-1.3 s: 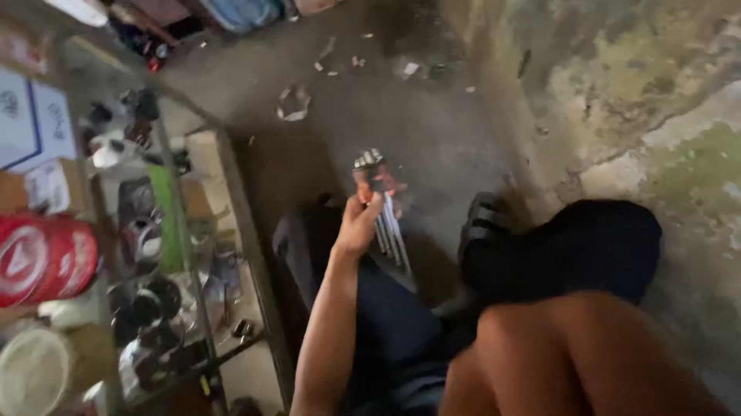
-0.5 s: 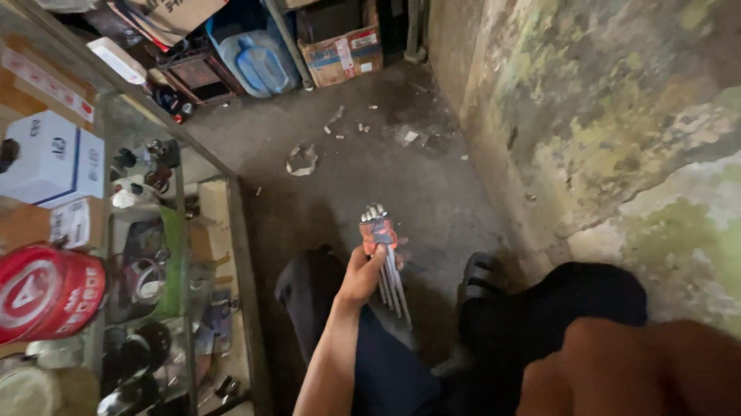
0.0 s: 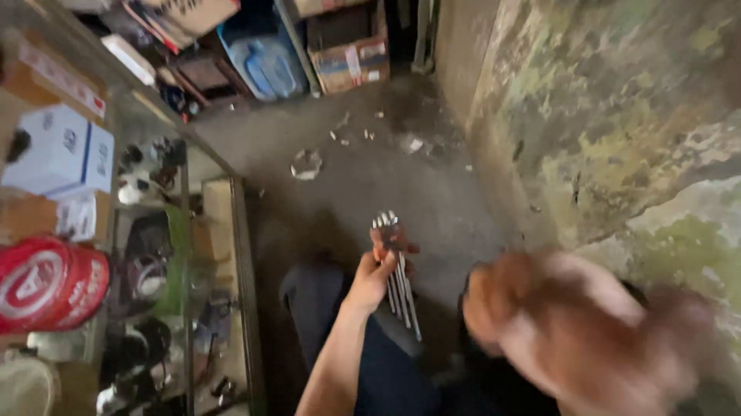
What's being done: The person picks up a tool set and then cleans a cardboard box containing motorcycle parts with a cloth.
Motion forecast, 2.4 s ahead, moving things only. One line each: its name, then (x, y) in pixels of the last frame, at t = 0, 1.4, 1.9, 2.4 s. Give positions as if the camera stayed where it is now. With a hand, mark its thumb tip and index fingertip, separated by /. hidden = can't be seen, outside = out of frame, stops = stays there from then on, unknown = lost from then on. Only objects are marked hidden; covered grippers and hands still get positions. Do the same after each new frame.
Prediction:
hex key set in orange holder: (394, 263) hidden hidden (53, 205)

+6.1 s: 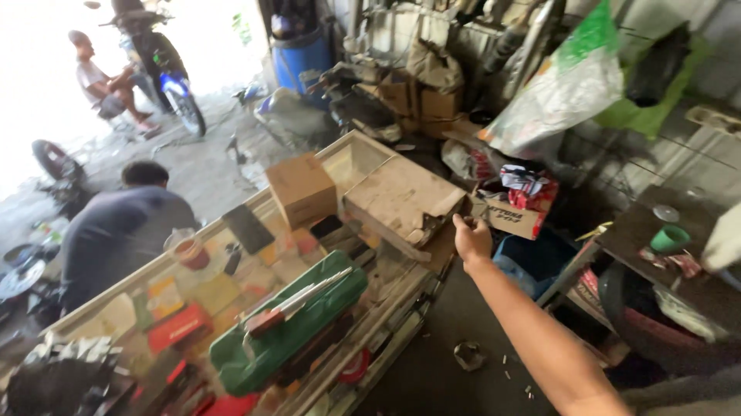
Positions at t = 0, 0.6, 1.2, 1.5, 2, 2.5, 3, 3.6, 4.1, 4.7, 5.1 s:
torn white cardboard box of parts: (403, 202) (416, 219) (453, 264) (478, 262) (553, 330) outside outside outside outside outside outside
right hand: (457, 214)/(464, 221) (474, 249)/(473, 253) (522, 297)/(514, 286) (543, 301)/(536, 299) (585, 361)/(563, 351) outside outside outside outside outside outside

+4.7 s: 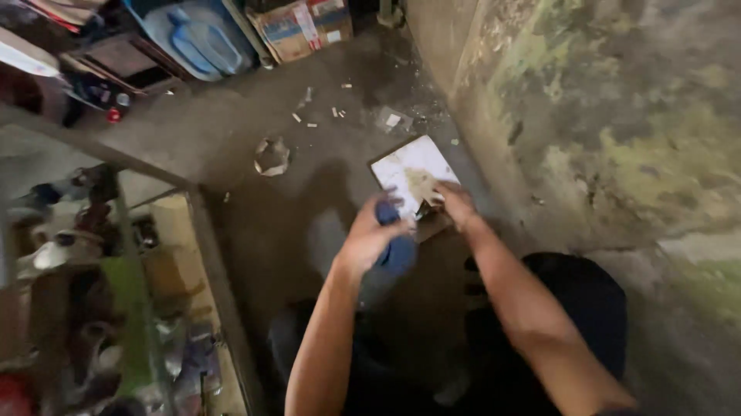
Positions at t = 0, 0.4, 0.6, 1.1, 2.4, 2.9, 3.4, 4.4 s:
torn white cardboard box of parts: (416, 179) outside stops
blue cloth: (394, 239) (408, 253) (426, 303) (441, 301) (408, 250) (422, 241) (426, 244) (436, 229)
left hand: (409, 222)/(399, 194) (391, 220)/(388, 209) (400, 233)/(405, 218) (398, 272)/(407, 249) (367, 226)/(348, 189) (356, 225)/(340, 194) (354, 209)/(340, 185) (365, 221)/(354, 195)
right hand: (438, 184)/(433, 182) (424, 258)/(420, 229) (442, 269)/(441, 250) (485, 221)/(464, 193) (461, 228)/(476, 187) (485, 223)/(480, 211) (496, 230)/(482, 212) (505, 220)/(505, 192)

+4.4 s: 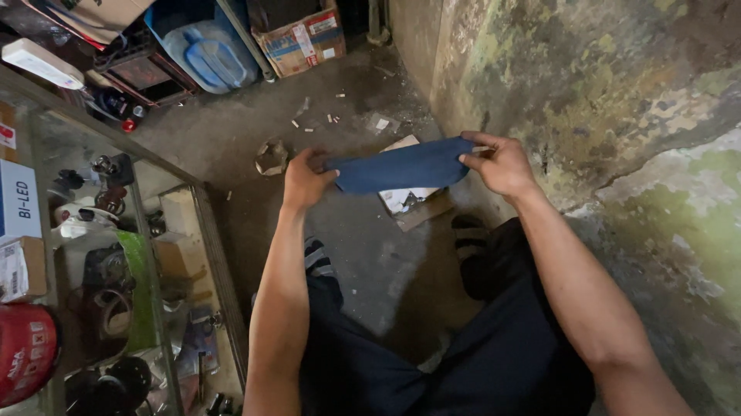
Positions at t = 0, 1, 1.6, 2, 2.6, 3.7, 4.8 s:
blue cloth: (399, 169) (402, 170) (416, 187) (404, 189) (399, 161) (441, 189) (576, 269)
left hand: (336, 174)/(325, 151) (335, 167)/(329, 158) (369, 163)/(362, 159) (396, 166)/(398, 159) (383, 159)/(387, 155) (407, 173)/(403, 163) (472, 285)/(477, 258)
right hand: (462, 159)/(461, 134) (465, 149)/(469, 137) (452, 143)/(458, 138) (409, 172)/(411, 156) (391, 217)/(397, 188) (478, 169)/(483, 143) (524, 378)/(516, 365)

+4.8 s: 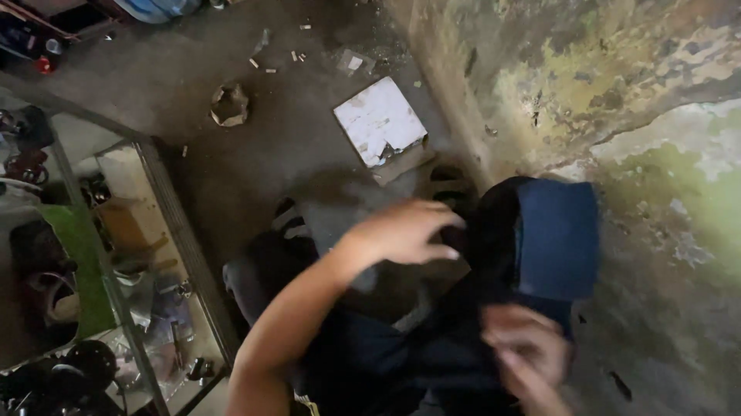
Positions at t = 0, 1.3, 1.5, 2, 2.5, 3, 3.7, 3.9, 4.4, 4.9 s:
torn white cardboard box of parts: (381, 125) (381, 125) (372, 125) (378, 148) (379, 158) (380, 159) (383, 161) (384, 156) (369, 138) (355, 168)
left hand: (453, 256)/(459, 226) (296, 120)/(287, 108) (312, 113)/(303, 102) (348, 151)/(335, 148) (348, 167)/(327, 170) (355, 167)/(325, 172) (354, 164)/(333, 162) (357, 164)/(335, 160) (345, 137)/(329, 142) (317, 173)/(309, 193)
right hand: (505, 348)/(497, 334) (369, 172)/(372, 170) (381, 193)/(382, 187) (402, 196)/(410, 188) (391, 192)/(409, 177) (395, 196)/(411, 177) (407, 205)/(419, 185) (405, 201)/(417, 182) (393, 189)/(400, 172) (389, 193)/(396, 174)

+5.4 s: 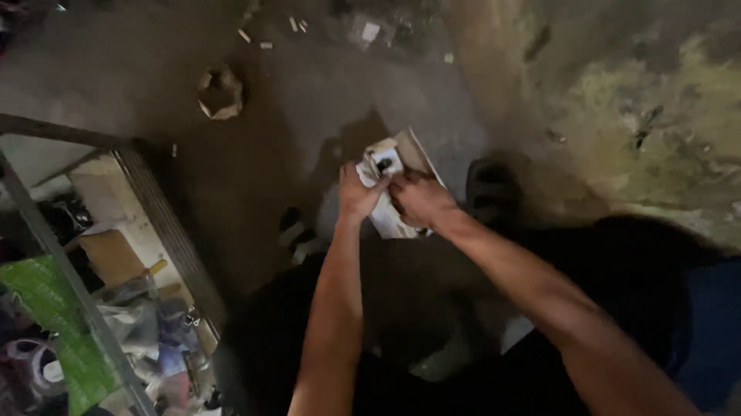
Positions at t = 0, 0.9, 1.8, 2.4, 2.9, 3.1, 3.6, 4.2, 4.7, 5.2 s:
torn white cardboard box of parts: (396, 187) (393, 175) (385, 181) (387, 182) (398, 181) (392, 184) (406, 179) (413, 169) (409, 181) (396, 182)
left hand: (388, 170)/(358, 156) (380, 166)/(363, 169) (364, 185)/(357, 183) (372, 182)/(368, 179) (338, 189)/(356, 204) (340, 190)/(359, 188) (348, 179)/(358, 181) (392, 172)/(367, 173) (388, 179)/(352, 175) (393, 179)/(354, 172)
right hand: (401, 201)/(398, 186) (401, 197)/(397, 164) (377, 191)/(381, 160) (389, 186)/(392, 168) (415, 194)/(424, 166) (415, 201)/(418, 164) (445, 200)/(450, 167) (436, 179)/(448, 162) (414, 198)/(421, 179) (430, 209)/(422, 185)

